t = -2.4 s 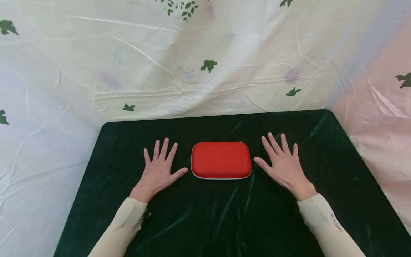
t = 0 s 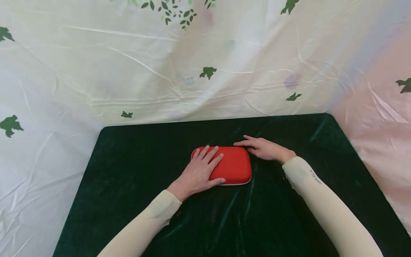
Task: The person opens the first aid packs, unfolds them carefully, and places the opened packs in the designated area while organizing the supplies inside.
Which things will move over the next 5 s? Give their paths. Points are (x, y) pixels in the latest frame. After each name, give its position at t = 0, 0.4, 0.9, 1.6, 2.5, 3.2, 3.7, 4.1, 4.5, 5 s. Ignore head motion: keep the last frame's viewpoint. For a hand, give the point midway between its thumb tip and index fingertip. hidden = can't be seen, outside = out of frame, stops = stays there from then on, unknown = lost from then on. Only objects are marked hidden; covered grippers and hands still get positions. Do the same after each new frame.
right hand: (242, 148) (243, 150) (242, 150) (247, 152) (257, 161) (259, 173) (259, 178) (259, 182) (258, 185) (257, 171)

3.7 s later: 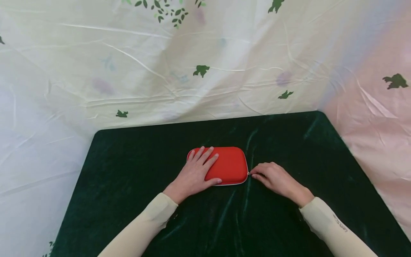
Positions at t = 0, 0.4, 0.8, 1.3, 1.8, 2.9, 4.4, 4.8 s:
right hand: (252, 177) (252, 180) (251, 184) (251, 169) (248, 156) (242, 171) (234, 154) (234, 154)

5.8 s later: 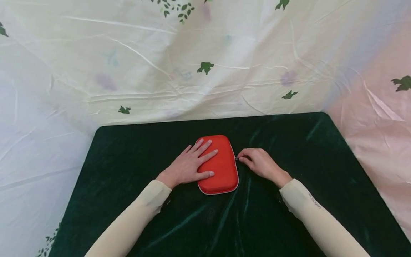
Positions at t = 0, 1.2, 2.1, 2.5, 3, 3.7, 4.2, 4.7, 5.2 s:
right hand: (239, 159) (244, 184) (249, 154) (244, 151) (246, 153) (249, 158) (249, 172) (244, 183) (238, 186)

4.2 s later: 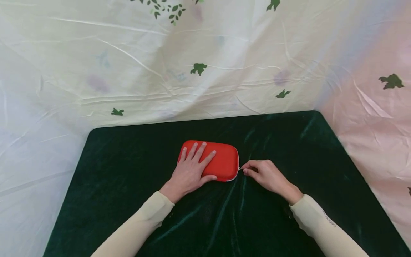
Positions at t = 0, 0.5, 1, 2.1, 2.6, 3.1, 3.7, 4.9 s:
red zippered first aid case: (208, 161) (209, 161) (208, 161) (209, 160) (208, 160) (214, 157) (219, 158) (219, 160)
right hand: (243, 172) (239, 183) (233, 186) (233, 146) (226, 148) (234, 154) (237, 167) (235, 165)

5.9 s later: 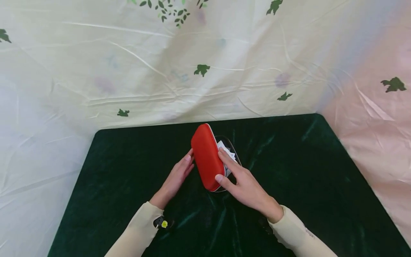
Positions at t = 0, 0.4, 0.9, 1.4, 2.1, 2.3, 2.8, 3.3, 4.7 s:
red zippered first aid case: (215, 159) (214, 159) (211, 157) (205, 158) (205, 159) (205, 160) (205, 160) (205, 160) (212, 162)
left hand: (192, 151) (190, 150) (182, 145) (179, 147) (178, 149) (178, 149) (177, 150) stops
right hand: (217, 163) (210, 163) (201, 167) (227, 151) (234, 145) (234, 144) (234, 147) (234, 148) (250, 154)

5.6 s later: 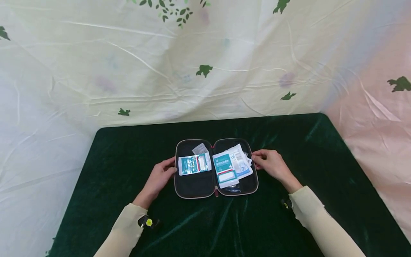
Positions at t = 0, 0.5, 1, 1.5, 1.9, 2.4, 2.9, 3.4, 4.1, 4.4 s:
left hand: (178, 161) (178, 163) (178, 164) (178, 164) (177, 163) (172, 160) (174, 159) (178, 161) (185, 157) (186, 156)
right hand: (253, 156) (253, 157) (253, 158) (252, 158) (253, 156) (255, 153) (257, 149) (243, 154) (207, 162) (203, 158)

